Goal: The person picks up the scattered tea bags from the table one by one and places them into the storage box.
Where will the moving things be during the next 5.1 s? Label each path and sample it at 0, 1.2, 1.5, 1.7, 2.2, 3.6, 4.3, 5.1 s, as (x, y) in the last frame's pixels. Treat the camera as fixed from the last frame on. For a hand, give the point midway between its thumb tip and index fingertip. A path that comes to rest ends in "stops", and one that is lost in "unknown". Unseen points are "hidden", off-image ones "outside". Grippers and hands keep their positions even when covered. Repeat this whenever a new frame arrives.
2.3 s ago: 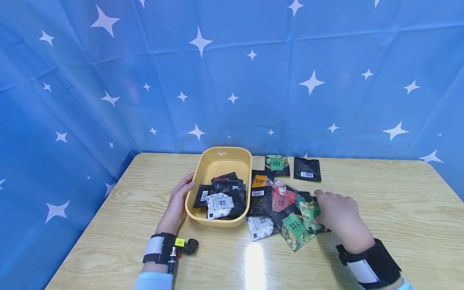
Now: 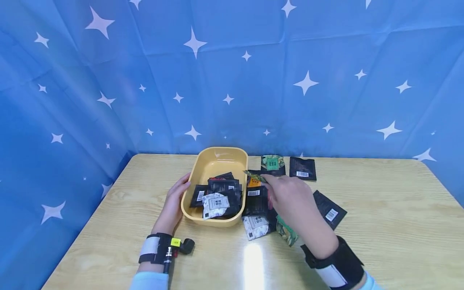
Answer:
green patterned tea bag with black back: (255, 176) (205, 194) stops
black tea bag with red front: (328, 210) (328, 210) (328, 210) (328, 210) (328, 210) (324, 211) (329, 208) (299, 172)
right hand: (263, 180) (203, 211) (207, 209) (219, 203) (253, 184) (314, 200) (322, 196) (299, 172)

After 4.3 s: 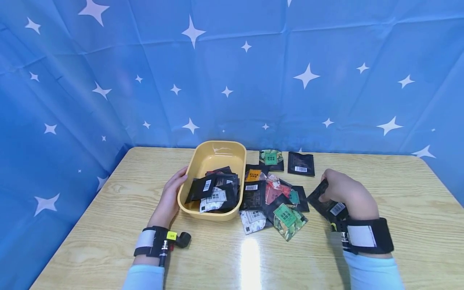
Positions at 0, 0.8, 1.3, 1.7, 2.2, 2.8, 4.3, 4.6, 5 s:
black tea bag with red front: (327, 204) (298, 167) (275, 167) (241, 171) (224, 186) stops
right hand: (320, 192) (298, 167) (275, 166) (251, 173) (229, 190) (227, 200) (254, 194) (256, 194) (262, 186)

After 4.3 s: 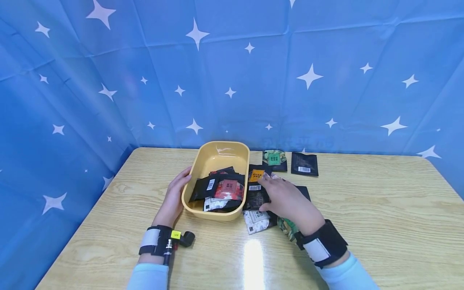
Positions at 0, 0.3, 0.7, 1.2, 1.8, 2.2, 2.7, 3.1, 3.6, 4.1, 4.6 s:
red floral tea bag with black back: hidden hidden hidden (281, 194) (272, 177) (254, 164) (234, 171) (223, 180) (225, 183) stops
right hand: (257, 194) (259, 194) (266, 186) (275, 177) (272, 175) (258, 170) (240, 175) (226, 190) (226, 195) (259, 177) (280, 174)

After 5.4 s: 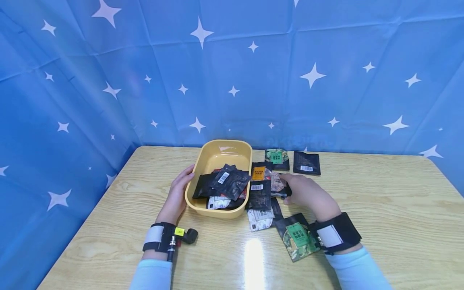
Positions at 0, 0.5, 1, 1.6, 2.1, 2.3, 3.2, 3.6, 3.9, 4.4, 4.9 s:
pink floral tea bag: (279, 184) (276, 183) (278, 177) (280, 164) (261, 159) (249, 162) (216, 192) stops
right hand: (280, 188) (277, 188) (287, 176) (289, 162) (269, 163) (259, 167) (231, 191) (246, 181) (253, 180) (276, 185) (275, 189)

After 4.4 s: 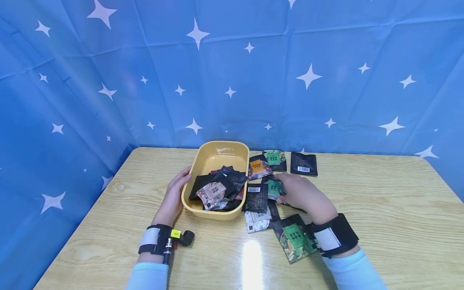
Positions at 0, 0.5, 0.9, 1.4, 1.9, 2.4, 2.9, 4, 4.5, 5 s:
black tea bag with teal-green label: (274, 188) (274, 188) (274, 188) (280, 182) (286, 179) (286, 172) (268, 159) (220, 168) (215, 164) (215, 164)
right hand: (273, 186) (273, 190) (272, 188) (281, 179) (284, 172) (283, 165) (264, 156) (221, 164) (260, 151) (295, 159)

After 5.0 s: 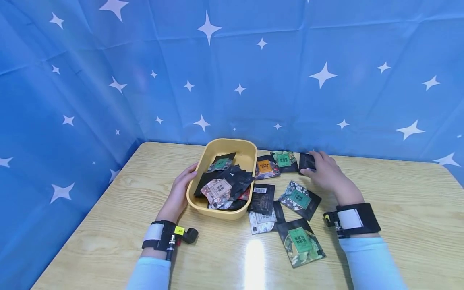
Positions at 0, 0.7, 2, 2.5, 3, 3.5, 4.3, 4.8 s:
black tea bag with barcode and olive front: (307, 163) (309, 168) (310, 156) (267, 152) (232, 174) stops
right hand: (305, 160) (309, 171) (315, 151) (275, 153) (241, 177) (237, 180) (278, 178) (284, 187)

